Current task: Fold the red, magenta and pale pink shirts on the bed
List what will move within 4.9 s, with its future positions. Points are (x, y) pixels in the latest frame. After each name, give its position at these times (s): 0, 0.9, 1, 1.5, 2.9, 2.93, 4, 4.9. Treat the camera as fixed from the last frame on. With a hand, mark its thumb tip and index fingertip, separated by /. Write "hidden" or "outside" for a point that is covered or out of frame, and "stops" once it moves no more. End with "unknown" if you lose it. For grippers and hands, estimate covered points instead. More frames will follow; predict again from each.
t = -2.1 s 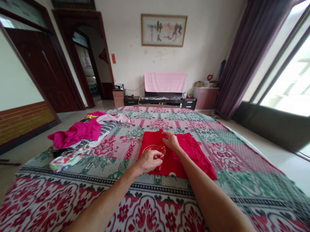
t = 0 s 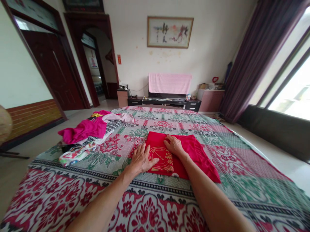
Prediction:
red shirt with gold print: (175, 157) (176, 157) (176, 156) (174, 155) (172, 155) (173, 155) (173, 155) (163, 157)
left hand: (157, 158)/(148, 145) (157, 159)/(148, 145) (157, 159)/(148, 145) (157, 159)/(148, 145) (151, 152)/(150, 151) (149, 151)/(148, 151) (143, 158)/(141, 158) (138, 153)/(137, 154)
right hand: (165, 141)/(164, 139) (165, 141)/(165, 139) (166, 141)/(165, 138) (165, 151)/(164, 146) (170, 158)/(167, 159) (169, 156)/(166, 157) (147, 138)/(148, 139) (146, 131)/(147, 135)

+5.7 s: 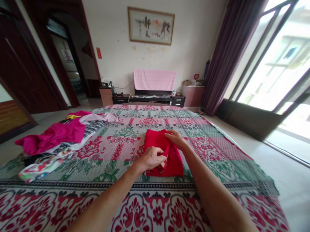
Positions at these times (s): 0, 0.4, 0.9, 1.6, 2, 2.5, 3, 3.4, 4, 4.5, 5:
red shirt with gold print: (165, 153) (165, 154) (159, 153) (147, 153) (147, 154) (147, 154) stops
right hand: (165, 135)/(165, 133) (168, 138)/(166, 133) (151, 129)/(149, 125) (140, 128)/(139, 127) (147, 135)/(146, 132) (145, 134)/(144, 131) (148, 133)/(147, 130) (142, 135)/(141, 132) (139, 140)/(141, 136) (125, 134)/(128, 136) (130, 133)/(130, 135)

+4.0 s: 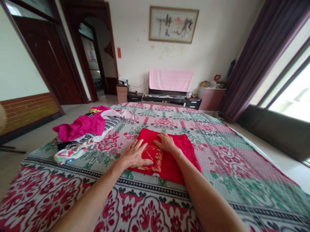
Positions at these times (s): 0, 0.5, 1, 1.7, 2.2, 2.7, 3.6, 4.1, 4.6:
red shirt with gold print: (163, 157) (164, 155) (165, 155) (183, 158) (181, 156) (182, 157) (181, 158) (157, 152) (155, 151)
left hand: (150, 158)/(145, 142) (136, 159)/(126, 161) (136, 157)/(133, 155) (187, 161)/(187, 159) (192, 169)/(192, 166) (194, 166)/(193, 165) (167, 158)/(167, 154) (143, 142)/(143, 139) (139, 143)/(137, 142)
right hand: (155, 140)/(156, 136) (141, 133)/(143, 134) (145, 132)/(146, 134) (182, 132)/(182, 136) (188, 140)/(185, 134) (191, 141)/(188, 135) (189, 140)/(189, 139) (177, 149)/(179, 141) (176, 139)/(178, 145)

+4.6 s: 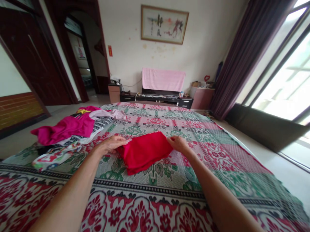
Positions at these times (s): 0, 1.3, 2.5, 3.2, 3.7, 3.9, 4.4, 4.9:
left hand: (129, 143)/(127, 142) (131, 142)/(131, 136) (123, 138)/(123, 138) (118, 138)/(121, 136) (130, 141)/(126, 133) (130, 142)/(125, 134) (125, 145)/(126, 144) (120, 158)/(124, 155)
right hand: (167, 138)/(169, 143) (155, 145)/(151, 139) (156, 146)/(154, 141) (164, 142)/(161, 140) (170, 138)/(167, 138) (167, 141)/(166, 139) (168, 145)/(165, 142) (173, 156)/(167, 153)

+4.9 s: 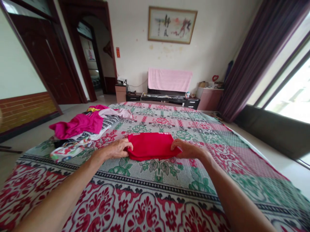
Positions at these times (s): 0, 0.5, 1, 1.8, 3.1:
red shirt with gold print: (152, 146) (152, 146) (154, 141) (156, 155) (156, 155)
left hand: (127, 154)/(131, 152) (129, 152)/(132, 152) (129, 137)/(133, 134) (138, 143)/(136, 142) (133, 142)/(131, 146)
right hand: (179, 155)/(173, 152) (180, 151)/(173, 152) (182, 140)/(179, 140) (175, 140)/(173, 143) (175, 140)/(173, 142)

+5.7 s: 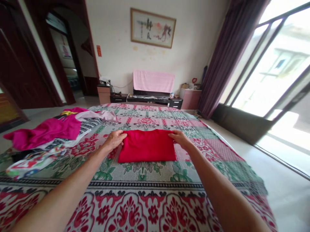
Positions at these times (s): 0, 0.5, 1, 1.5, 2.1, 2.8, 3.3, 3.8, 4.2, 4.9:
red shirt with gold print: (147, 146) (180, 144) (190, 145) (190, 145) (189, 145) (204, 142) (206, 142) (206, 142) (213, 142) (215, 142)
left hand: (127, 135)/(126, 137) (163, 134)/(163, 135) (172, 135)/(169, 129) (167, 139)/(167, 131) (165, 139)/(166, 137) (165, 140)/(167, 139) (165, 140)/(167, 139) (165, 140)/(167, 140) (164, 140)/(167, 139) (172, 146)/(176, 144)
right hand: (168, 135)/(169, 135) (197, 140)/(201, 141) (205, 137)/(207, 140) (207, 142)/(208, 138) (208, 143)/(207, 139) (225, 142)/(224, 137) (227, 141)/(227, 138) (225, 136)/(225, 132) (188, 133)/(190, 136) (190, 134)/(190, 137)

